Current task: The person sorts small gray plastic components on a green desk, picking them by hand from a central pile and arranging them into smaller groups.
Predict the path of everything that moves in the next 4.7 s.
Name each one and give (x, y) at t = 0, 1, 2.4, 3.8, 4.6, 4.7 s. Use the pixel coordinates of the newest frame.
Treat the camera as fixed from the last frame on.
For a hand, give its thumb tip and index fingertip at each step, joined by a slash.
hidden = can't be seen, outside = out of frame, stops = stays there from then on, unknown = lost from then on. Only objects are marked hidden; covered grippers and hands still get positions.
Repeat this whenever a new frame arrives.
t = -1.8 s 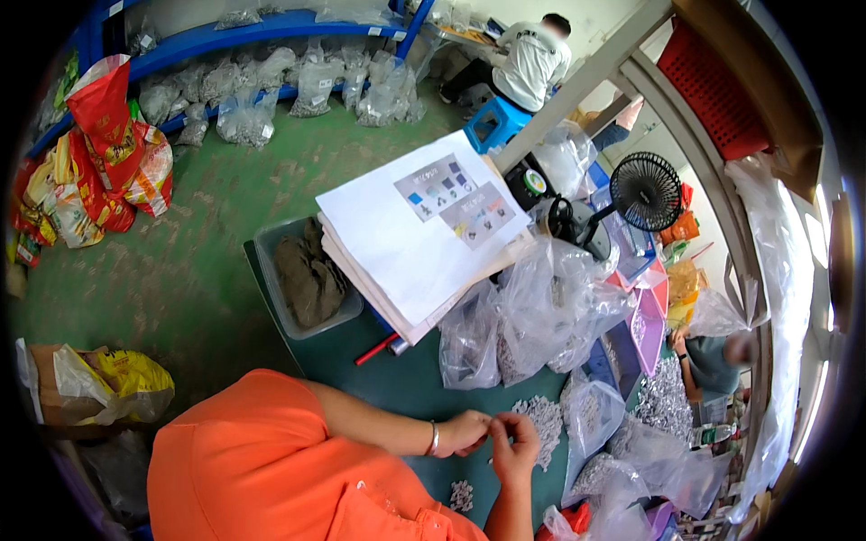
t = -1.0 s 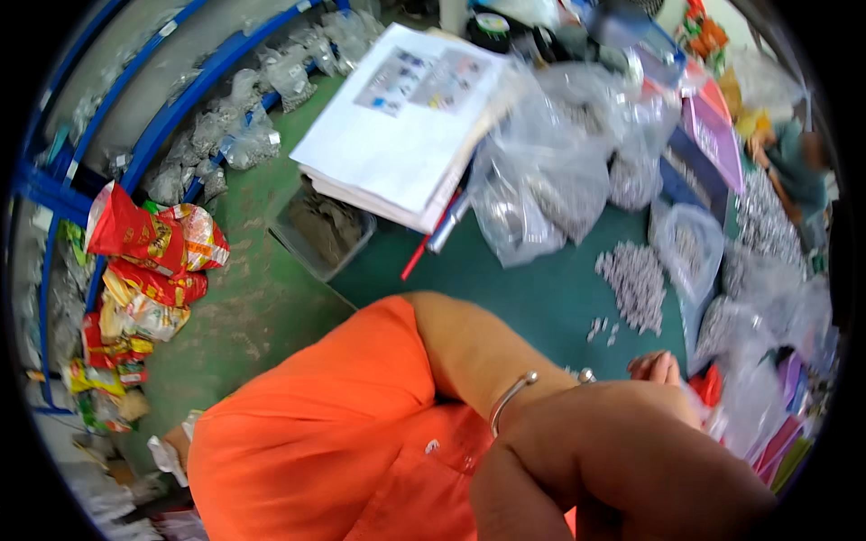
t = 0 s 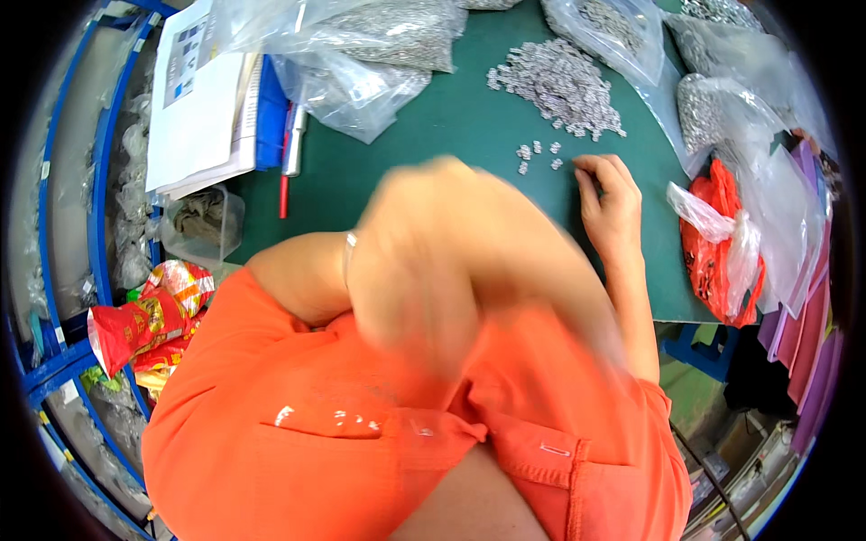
left hand: (481, 246)/(565, 299) (397, 119)/(429, 139) unknown
right hand: (580, 173)/(578, 164) (552, 193)/(552, 185) (549, 191)/(540, 184) (529, 211)/(516, 200) (588, 177)/(570, 153) (585, 175)/(573, 155)

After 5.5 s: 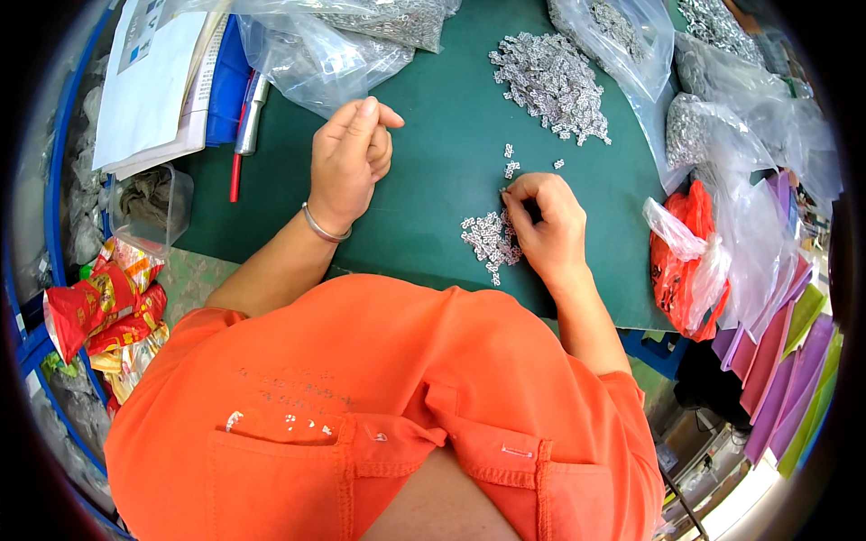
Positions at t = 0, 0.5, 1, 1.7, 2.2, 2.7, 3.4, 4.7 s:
handful of small gray plastic components: hidden hidden hidden hidden hidden (439, 187) (399, 134) (398, 133)
left hand: (363, 100)/(397, 123) (370, 100)/(399, 124) (368, 100)/(399, 123) (368, 101)/(399, 125) (363, 101)/(395, 124) (448, 131)/(468, 171) (397, 96)/(408, 125) (395, 96)/(408, 126)
right hand: (509, 198)/(518, 197) (518, 178)/(520, 173) (529, 184)/(530, 182) (516, 160)/(512, 152) (565, 173)/(566, 161) (487, 177)/(479, 165) (566, 169)/(555, 147) (521, 207)/(525, 191)

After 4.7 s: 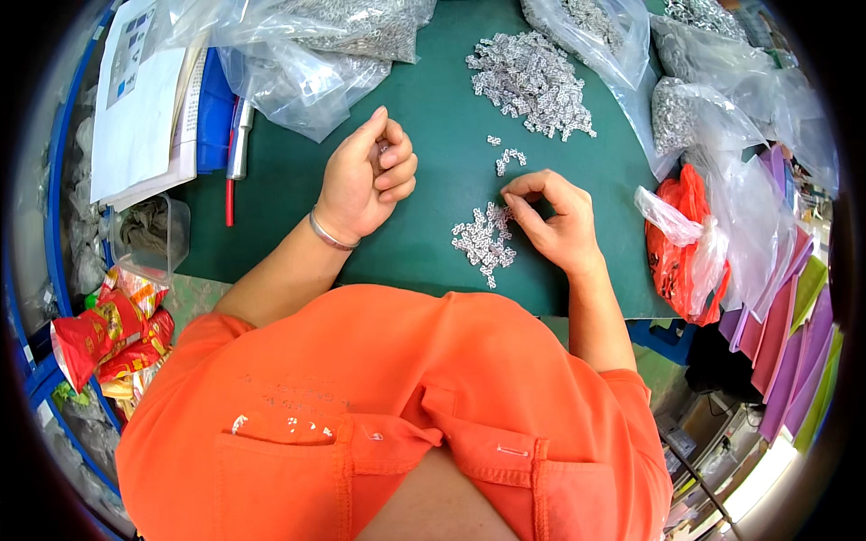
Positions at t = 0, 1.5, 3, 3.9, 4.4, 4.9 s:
handful of small gray plastic components: (383, 146) (383, 147) (397, 163) (394, 159) stops
left hand: (377, 109)/(391, 138) (378, 111)/(393, 140) (402, 122)/(411, 153) unknown
right hand: (512, 208)/(513, 191) (514, 193)/(513, 187) (503, 174)/(501, 164) (561, 156)/(557, 143) (515, 190)/(519, 178) (519, 160)/(520, 155)

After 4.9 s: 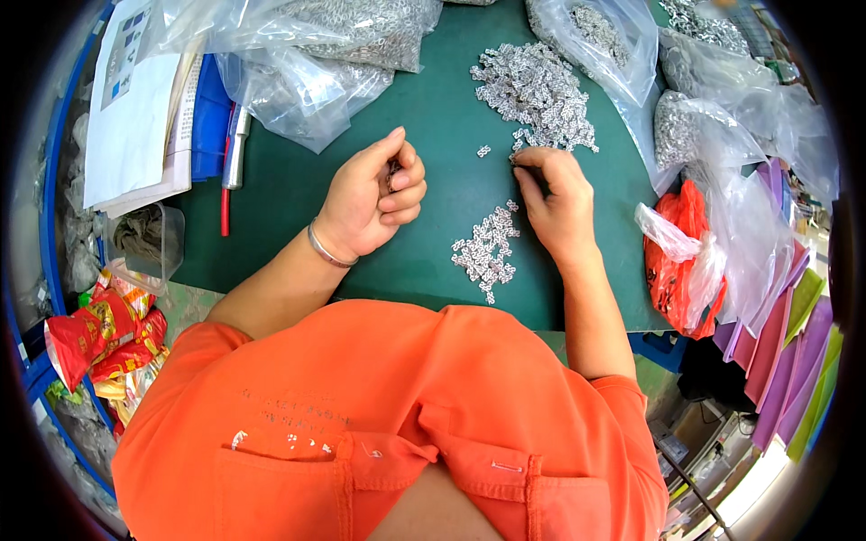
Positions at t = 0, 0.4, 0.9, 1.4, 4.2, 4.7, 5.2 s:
right hand: (520, 174)/(521, 169) (495, 163)/(489, 156) (539, 168)/(519, 144) (508, 187)/(505, 178) (547, 162)/(545, 148) (519, 178)/(518, 172) (505, 161)/(507, 152)

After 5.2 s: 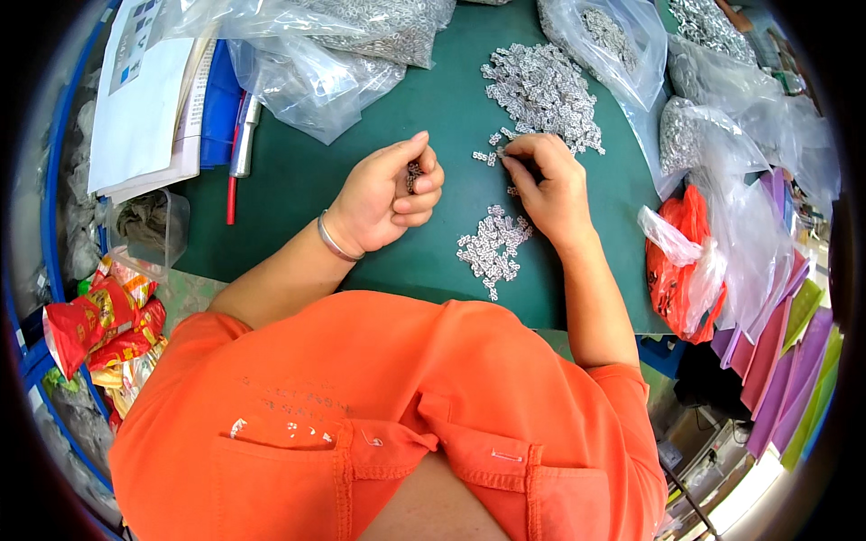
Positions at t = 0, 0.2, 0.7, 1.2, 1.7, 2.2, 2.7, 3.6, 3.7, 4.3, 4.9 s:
small gray plastic component: (479, 156) (479, 156) (479, 156) (479, 156) (479, 156) (479, 156) (479, 156) (475, 151) (462, 153) hidden hidden
right hand: (513, 159)/(515, 150) (530, 164)/(532, 155) (550, 165)/(548, 157) (533, 171)/(538, 163) (527, 157)/(524, 149) (505, 176)/(505, 168) (533, 174)/(527, 164) (480, 171)/(472, 155) (474, 176)/(465, 157) (506, 148)/(505, 126) (546, 141)/(545, 126)

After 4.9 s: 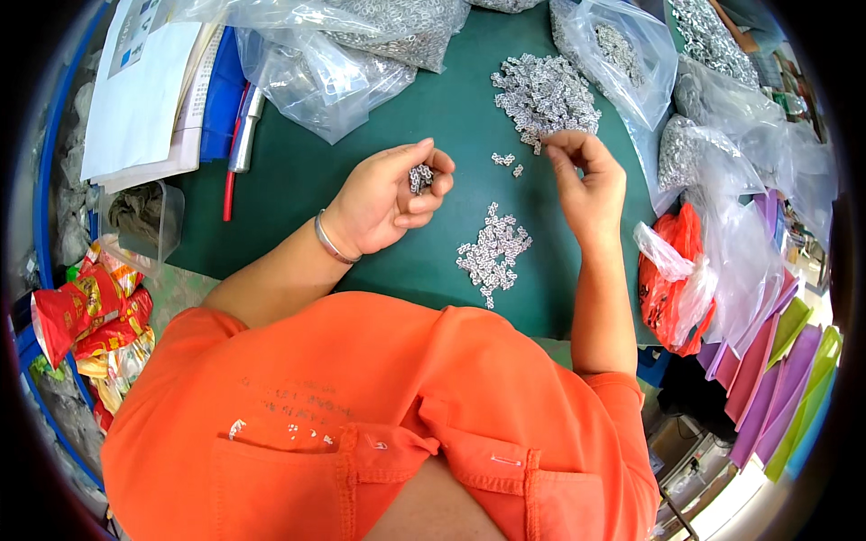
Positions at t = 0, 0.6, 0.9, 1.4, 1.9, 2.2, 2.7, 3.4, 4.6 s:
right hand: (548, 152)/(548, 138) (516, 163)/(516, 154) (539, 170)/(531, 160) (503, 170)/(502, 153) (526, 222)/(496, 209) (538, 170)/(514, 141) (508, 187)/(516, 171) (524, 182)/(525, 168) (524, 164)/(527, 149)

